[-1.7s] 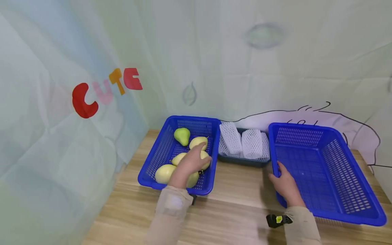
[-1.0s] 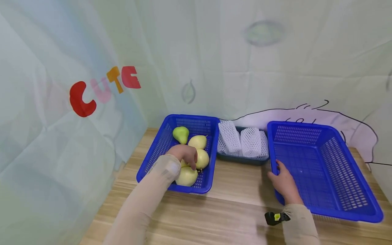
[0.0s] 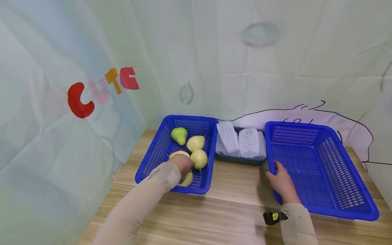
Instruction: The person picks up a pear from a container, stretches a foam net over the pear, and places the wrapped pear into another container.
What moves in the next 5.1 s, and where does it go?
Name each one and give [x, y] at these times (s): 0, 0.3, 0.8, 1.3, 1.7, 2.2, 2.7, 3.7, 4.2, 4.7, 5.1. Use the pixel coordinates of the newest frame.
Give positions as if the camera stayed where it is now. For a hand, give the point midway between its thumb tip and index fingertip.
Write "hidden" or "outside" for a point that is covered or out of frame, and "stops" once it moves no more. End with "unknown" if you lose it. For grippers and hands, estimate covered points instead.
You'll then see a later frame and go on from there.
pale yellow pear: [186, 178] [187, 178] [188, 175] [198, 160] [206, 154] [222, 149] [233, 151] [241, 164] [240, 170] stops
left hand: [179, 174] [179, 177] [183, 172] [191, 160] [200, 150] [216, 146] [226, 147] [235, 161] [234, 167] [233, 167] unknown

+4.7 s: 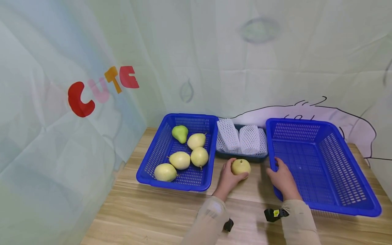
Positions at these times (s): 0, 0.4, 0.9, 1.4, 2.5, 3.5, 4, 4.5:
pale yellow pear: [241, 168] [241, 169] [241, 169] [241, 170] [241, 170] [241, 170] [240, 169] [242, 158]
white foam net sleeve: [249, 140] [249, 140] [249, 140] [251, 138] [244, 153] [221, 148] stops
right hand: [265, 163] [264, 163] [255, 146] [253, 136] [246, 150] [237, 142] [232, 163] [235, 155]

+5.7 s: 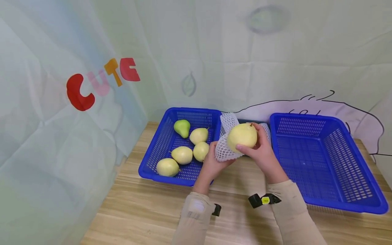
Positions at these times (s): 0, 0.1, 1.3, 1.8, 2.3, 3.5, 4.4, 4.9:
pale yellow pear: [243, 137] [243, 138] [237, 144] [238, 145] [243, 153] [245, 160] [245, 157] [242, 151]
white foam net sleeve: [225, 149] [225, 149] [228, 152] [241, 165] [243, 168] [244, 164] [244, 159] [242, 153]
left hand: [220, 151] [220, 150] [224, 150] [228, 145] [232, 147] [232, 148] [230, 145] [227, 142]
right hand: [236, 134] [237, 134] [231, 139] [238, 131] [240, 135] [243, 136] [244, 136] [237, 140]

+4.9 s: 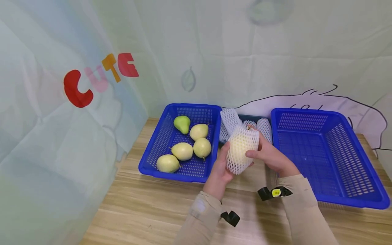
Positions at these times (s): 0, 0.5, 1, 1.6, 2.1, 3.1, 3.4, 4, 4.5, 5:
pale yellow pear: [242, 148] [247, 143] [281, 123] [299, 127] [289, 129] stops
white foam net sleeve: [242, 149] [247, 144] [282, 122] [299, 127] [289, 128] stops
left hand: [227, 138] [227, 135] [208, 136] [211, 151] [211, 151] [210, 151] [210, 150] [167, 156] [165, 162] [167, 160]
right hand: [238, 136] [238, 137] [272, 119] [292, 125] [282, 126] [299, 126] [278, 141] [267, 149] [267, 149] unknown

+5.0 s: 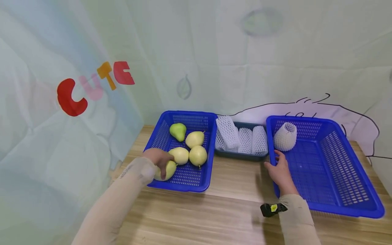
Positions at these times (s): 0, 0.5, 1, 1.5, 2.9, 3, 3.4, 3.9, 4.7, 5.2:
pale yellow pear: [165, 170] [178, 158] [188, 153] [217, 152] [240, 164] [240, 165] [242, 168] stops
left hand: [163, 168] [175, 158] [183, 150] [210, 149] [232, 160] [233, 162] [235, 165] [234, 167] [212, 159] [210, 163]

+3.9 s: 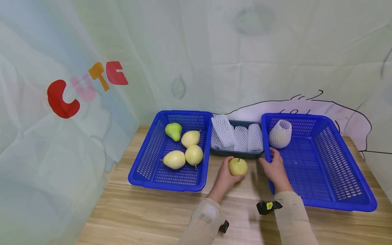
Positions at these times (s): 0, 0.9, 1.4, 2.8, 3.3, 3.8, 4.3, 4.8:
pale yellow pear: [238, 167] [237, 169] [237, 169] [237, 169] [236, 167] [251, 131] [236, 131] [236, 132]
white foam net sleeve: [223, 131] [223, 131] [223, 131] [225, 143] [213, 142] [218, 145] [218, 149] [218, 148]
left hand: [231, 166] [208, 158] [206, 163] [214, 149] [205, 148] [209, 150] stops

